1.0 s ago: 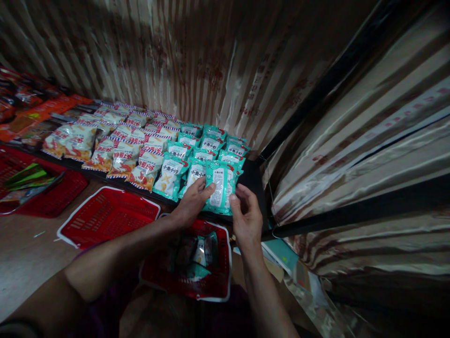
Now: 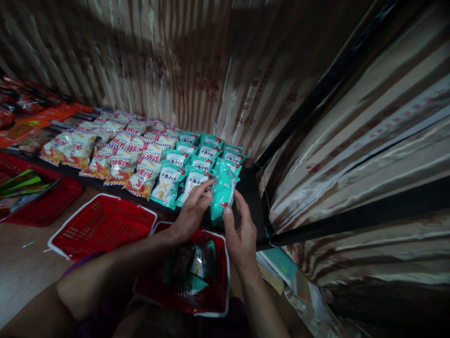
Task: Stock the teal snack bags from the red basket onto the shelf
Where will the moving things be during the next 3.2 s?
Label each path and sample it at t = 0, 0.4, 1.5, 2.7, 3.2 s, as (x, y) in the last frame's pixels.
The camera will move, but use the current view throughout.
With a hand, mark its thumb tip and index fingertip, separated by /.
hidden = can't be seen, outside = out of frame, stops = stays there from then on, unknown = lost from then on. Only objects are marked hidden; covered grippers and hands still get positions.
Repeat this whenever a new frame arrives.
teal snack bag: (223, 191) (225, 192) (249, 197) (228, 204) (229, 204)
left hand: (212, 193)/(215, 182) (215, 198)/(219, 183) (227, 224)/(233, 198) (211, 225)/(216, 207) (211, 224)/(217, 207)
right hand: (227, 210)/(234, 191) (218, 211)/(231, 191) (247, 207)/(247, 196) (227, 214)/(230, 204) (228, 213)/(231, 204)

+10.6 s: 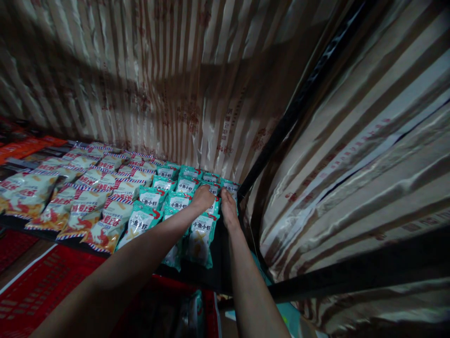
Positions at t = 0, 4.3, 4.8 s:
left hand: (209, 195)/(209, 188) (141, 309)/(143, 312) (147, 304)/(148, 303)

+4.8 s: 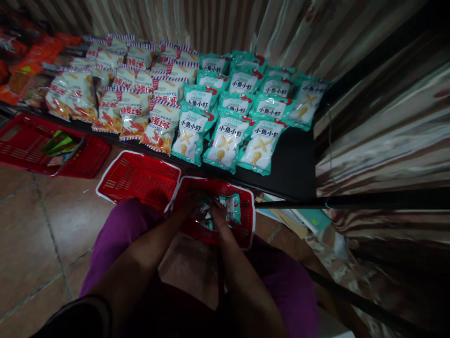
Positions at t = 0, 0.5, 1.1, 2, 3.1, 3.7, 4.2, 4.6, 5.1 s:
teal snack bag: (207, 212) (203, 237) outside outside hidden hidden outside outside outside
left hand: (201, 196)/(201, 196) (204, 220)/(203, 220) outside/(194, 296) unknown

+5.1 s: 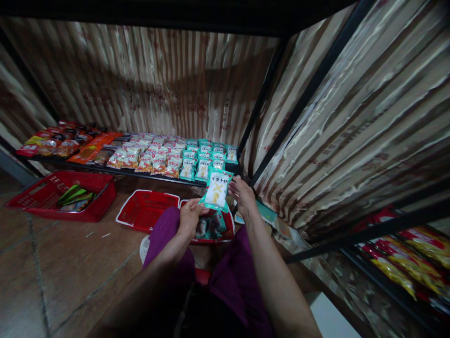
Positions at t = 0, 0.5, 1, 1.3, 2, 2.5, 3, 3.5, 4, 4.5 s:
teal snack bag: (217, 190) (215, 182) (207, 195) (209, 195) (212, 193) (216, 191) (221, 191) (210, 197) (213, 205) (214, 204)
left hand: (208, 203)/(204, 202) (206, 199)/(203, 196) (198, 172)/(197, 174) (198, 173)/(197, 176) (200, 177)/(206, 171) (200, 174)/(202, 173) (202, 173)/(204, 173) (204, 177)/(203, 179) (213, 183)/(211, 184) (213, 182)/(212, 187)
right hand: (235, 175)/(235, 180) (220, 198)/(223, 196) (216, 210)/(218, 207) (219, 209)/(220, 206) (225, 207)/(223, 201) (231, 210)/(228, 197) (228, 215)/(219, 202) (215, 219)/(210, 208) (228, 185)/(229, 186) (229, 182)/(230, 184)

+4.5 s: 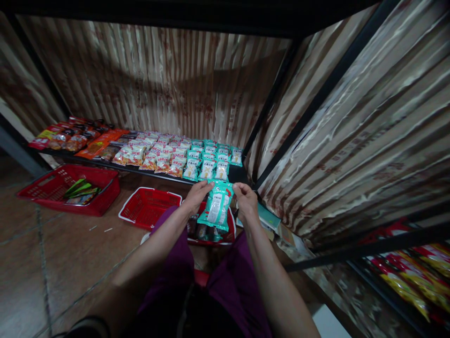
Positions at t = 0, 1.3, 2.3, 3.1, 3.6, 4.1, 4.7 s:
teal snack bag: (217, 206) (209, 194) (210, 192) (211, 194) (210, 195) (221, 199) (226, 203)
left hand: (217, 184)/(216, 188) (205, 176)/(204, 179) (202, 177)/(201, 180) (206, 178)/(204, 182) (204, 176)/(206, 182) unknown
right hand: (233, 185)/(234, 187) (221, 207)/(223, 203) (214, 210)/(211, 207) (214, 213)/(212, 196) (205, 211)/(217, 194) (215, 206)/(224, 195) (228, 202)/(232, 197)

